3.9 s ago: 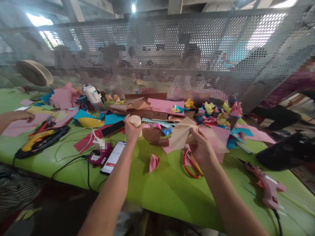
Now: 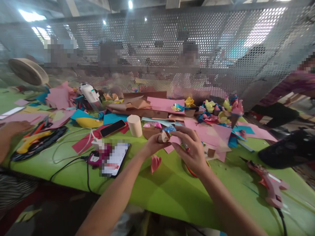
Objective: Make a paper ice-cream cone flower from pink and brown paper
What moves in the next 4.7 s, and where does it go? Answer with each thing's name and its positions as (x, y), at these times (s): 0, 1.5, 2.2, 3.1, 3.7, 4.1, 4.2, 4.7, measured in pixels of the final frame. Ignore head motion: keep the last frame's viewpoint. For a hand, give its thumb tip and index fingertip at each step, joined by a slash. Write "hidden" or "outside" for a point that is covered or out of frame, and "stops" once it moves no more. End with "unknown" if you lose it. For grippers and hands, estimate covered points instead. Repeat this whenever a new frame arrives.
piece of beige tissue: (164, 137) (160, 140) (161, 141) (161, 142) hidden hidden hidden (161, 143)
left hand: (174, 145)/(168, 142) (171, 148)/(166, 144) (171, 151)/(169, 143) (173, 152)/(165, 146) (170, 152)/(164, 147) (171, 151)/(167, 146) stops
right hand: (172, 143)/(167, 136) (166, 149)/(161, 144) (166, 148)/(162, 142) (167, 150)/(163, 144) (167, 150)/(163, 147) (165, 151)/(161, 142) (165, 150)/(160, 140) (166, 149)/(163, 145)

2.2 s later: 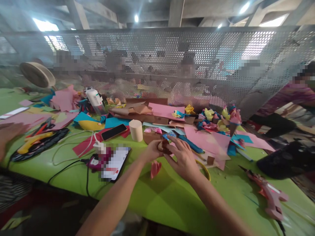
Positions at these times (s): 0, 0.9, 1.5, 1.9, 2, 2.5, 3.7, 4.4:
pink folded paper swirl: (156, 168) (156, 168) (156, 168) (156, 168) (156, 168) (156, 168) (173, 146) (175, 146)
left hand: (172, 156)/(169, 148) (173, 158)/(166, 151) (170, 157)/(164, 153) (171, 157)/(167, 152) (172, 156)/(168, 150) (172, 157)/(168, 149) (171, 146)/(169, 147) (175, 154)/(171, 149)
right hand: (166, 153)/(162, 147) (167, 155)/(164, 149) (167, 156)/(164, 152) (165, 156)/(162, 147) (166, 156)/(161, 146) (167, 155)/(164, 151) (175, 150)/(169, 151) (170, 149)/(174, 148)

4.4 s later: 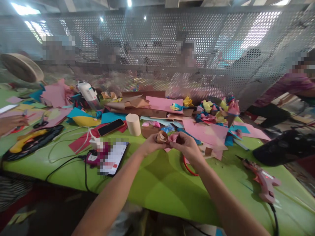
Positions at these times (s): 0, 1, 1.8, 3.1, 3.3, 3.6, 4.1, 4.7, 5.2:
left hand: (173, 147)/(169, 142) (173, 142)/(174, 137) (172, 139)/(175, 136) (172, 140)/(173, 139) (169, 137)/(172, 142) (172, 140)/(172, 142) (174, 147)/(174, 140) (175, 150)/(173, 136) (171, 143)/(165, 138)
right hand: (168, 142)/(172, 140) (172, 139)/(171, 138) (170, 142)/(169, 145) (172, 142)/(168, 144) (171, 142)/(169, 147) (173, 142)/(170, 144) (174, 139)/(171, 139) (169, 141)/(171, 141) (173, 143)/(171, 141)

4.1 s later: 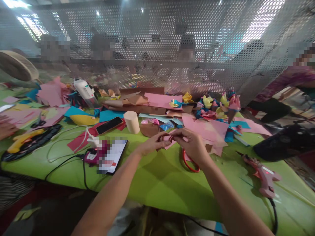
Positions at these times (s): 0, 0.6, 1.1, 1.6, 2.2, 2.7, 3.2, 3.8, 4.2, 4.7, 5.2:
pink folded paper swirl: (168, 138) (168, 134) (171, 138) (163, 150) stops
left hand: (173, 144)/(173, 138) (174, 147)/(172, 133) (170, 140)/(164, 136) (166, 145)/(162, 143) (167, 145)/(164, 141) (171, 148)/(165, 141) (170, 145)/(165, 140) (167, 146)/(161, 141) (171, 143)/(161, 140) stops
right hand: (173, 136)/(170, 136) (168, 139)/(169, 138) (172, 141)/(170, 139) (167, 143)/(163, 143) (168, 145)/(161, 144) (167, 144)/(161, 143) (165, 148)/(159, 144) (169, 146)/(163, 144) (170, 143)/(164, 140) (169, 145)/(162, 138) (165, 149)/(158, 139)

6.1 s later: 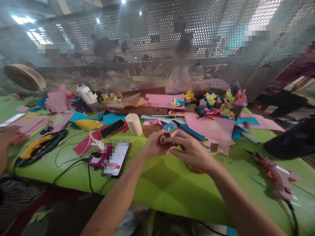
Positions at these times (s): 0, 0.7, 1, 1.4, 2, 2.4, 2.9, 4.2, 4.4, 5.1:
left hand: (173, 146)/(167, 141) (172, 145)/(165, 142) (173, 144)/(165, 141) (173, 144)/(167, 139) (171, 146)/(166, 141) (171, 147)/(166, 142) (168, 145)/(166, 141) (169, 140)/(164, 137) (167, 141)/(165, 136) (170, 147)/(172, 142)
right hand: (172, 148)/(163, 143) (172, 146)/(166, 144) (172, 145)/(166, 142) (169, 148)/(164, 139) (169, 150)/(160, 140) (169, 151)/(160, 144) (170, 150)/(163, 146) (168, 147)/(161, 136) (168, 147)/(162, 136) (174, 144)/(173, 136)

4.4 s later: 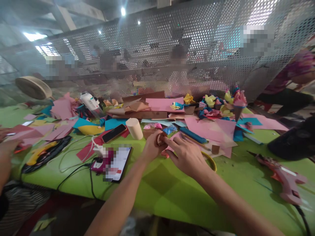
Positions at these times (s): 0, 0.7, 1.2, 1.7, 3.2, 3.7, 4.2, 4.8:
piece of beige tissue: (160, 140) (164, 142) (167, 143) (153, 131) hidden hidden hidden hidden
brown paper cone: (161, 140) (171, 145) (169, 144) (153, 132) (164, 140) (167, 143) (167, 148) (165, 149)
pink folded paper swirl: (165, 153) hidden hidden (165, 152) (171, 136) (171, 139) stops
left hand: (167, 144)/(165, 140) (170, 150)/(173, 145) (177, 148)/(171, 143) (161, 134)/(156, 131) (175, 145)/(171, 134) (180, 151)/(176, 136) (173, 144)/(175, 135) (171, 139)/(175, 135)
right hand: (168, 150)/(163, 140) (174, 147)/(173, 139) (175, 140)/(175, 137) (168, 156)/(166, 152) (172, 140)/(172, 142) (169, 142)/(171, 145) (169, 142)/(169, 148) (171, 143)/(169, 146)

